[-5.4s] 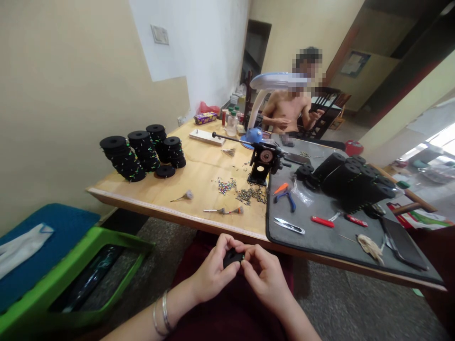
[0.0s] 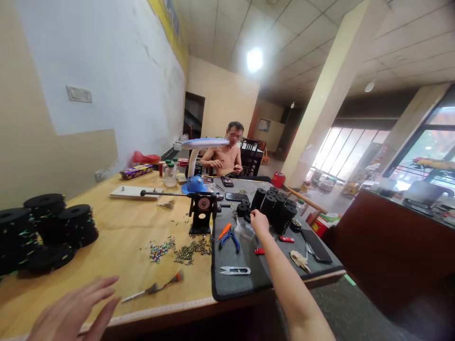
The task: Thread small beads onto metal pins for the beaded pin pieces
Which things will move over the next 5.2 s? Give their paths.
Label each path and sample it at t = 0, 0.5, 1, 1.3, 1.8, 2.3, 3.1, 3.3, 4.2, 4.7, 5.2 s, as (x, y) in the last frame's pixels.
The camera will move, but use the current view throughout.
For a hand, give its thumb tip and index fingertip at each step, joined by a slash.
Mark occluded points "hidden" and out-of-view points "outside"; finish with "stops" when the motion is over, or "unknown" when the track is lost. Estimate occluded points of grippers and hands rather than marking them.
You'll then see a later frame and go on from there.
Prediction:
plain black foam spool: (244, 206) (241, 208) (240, 226) (216, 281) (201, 323) (240, 305) (268, 267) stops
right hand: (250, 215)/(251, 214) (240, 210)/(242, 207) (237, 235)/(239, 228) (221, 296)/(216, 282) (206, 324)/(207, 319) (240, 297)/(241, 296) (231, 297)/(228, 297) (191, 329)/(187, 332) (182, 335)/outside (193, 325)/(198, 338) (196, 326)/(202, 337)

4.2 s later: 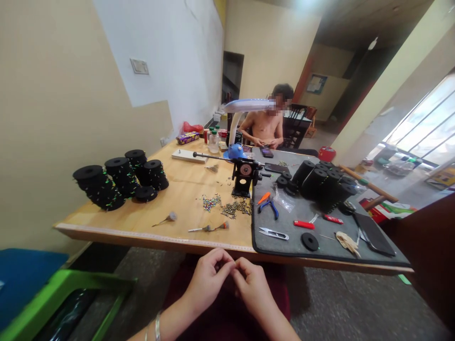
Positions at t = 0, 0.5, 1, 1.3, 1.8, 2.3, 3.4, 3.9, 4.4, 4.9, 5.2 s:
orange beaded pin bundle: (223, 225) (223, 225) (224, 224) (233, 230) (232, 273) (231, 273) (222, 270) (224, 271) (228, 275) (224, 277) (220, 265)
left hand: (235, 261)/(234, 269) (224, 236)/(226, 230) (218, 226)/(223, 216) (232, 237)/(238, 232) (239, 281)/(236, 279) (239, 279)/(233, 282) (234, 273)/(229, 278) (233, 274)/(231, 277) (235, 277)/(234, 283) (238, 280)/(237, 286) (232, 265)/(233, 268)
right hand: (231, 267)/(231, 278) (239, 264)/(242, 273) (241, 265)/(245, 274) (250, 262)/(251, 271) (238, 271)/(240, 279) (235, 272)/(238, 282) (232, 281)/(237, 293) (234, 279)/(238, 290) (238, 273)/(240, 281) (241, 272)/(243, 279) (234, 282)/(237, 289)

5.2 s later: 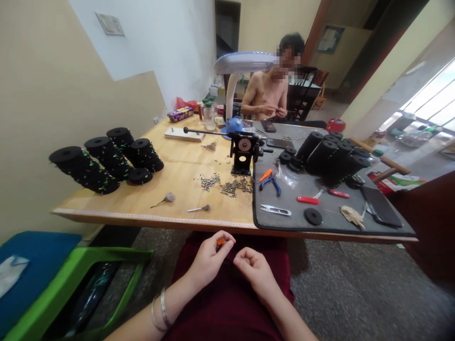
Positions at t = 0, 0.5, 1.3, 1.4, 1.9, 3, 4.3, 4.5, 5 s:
orange beaded pin bundle: (220, 242) (205, 226) (219, 243) (220, 244) (225, 241) (234, 206) stops
gray pin bundle with white stem: (203, 207) (203, 207) (203, 207) (203, 207) (203, 207) (209, 221) (230, 249) (226, 251) (223, 250)
left hand: (232, 242)/(234, 244) (219, 226)/(222, 226) (238, 245)/(234, 254) (237, 246)/(234, 254) (234, 241)/(234, 247) (212, 226)/(212, 223) (236, 252)/(229, 255) (235, 252)/(229, 252) (232, 249)/(227, 253)
right hand: (235, 257)/(239, 263) (247, 256)/(250, 263) (243, 261)/(239, 261) (242, 257)/(240, 249) (233, 246)/(238, 253) (239, 244)/(243, 251) (231, 248)/(235, 254) (233, 247)/(236, 253) (231, 252)/(234, 262)

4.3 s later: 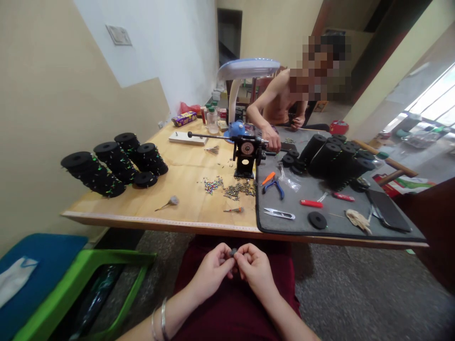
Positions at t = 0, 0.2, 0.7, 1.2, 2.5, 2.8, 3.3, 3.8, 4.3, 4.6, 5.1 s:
gray pin bundle with white stem: (233, 253) (230, 255) (226, 254) (226, 251) (222, 250) (217, 245) (225, 248) (223, 247) (208, 208) hidden hidden
left hand: (239, 256)/(232, 260) (239, 256)/(233, 257) (236, 253)/(230, 257) (235, 253)/(232, 258) (234, 252)/(234, 258) (225, 240)/(228, 246) (239, 252)/(237, 255) (235, 247)/(234, 254) (213, 211)/(212, 209) (222, 196)/(224, 197) (225, 199)/(226, 203)
right hand: (235, 252)/(239, 258) (236, 251)/(239, 257) (235, 256)/(238, 267) (235, 255)/(238, 266) (234, 259)/(238, 266) (238, 268)/(242, 271) (238, 257)/(243, 265) (235, 250)/(235, 248) (245, 242)/(249, 250) (248, 243)/(252, 251) (249, 245)/(251, 254)

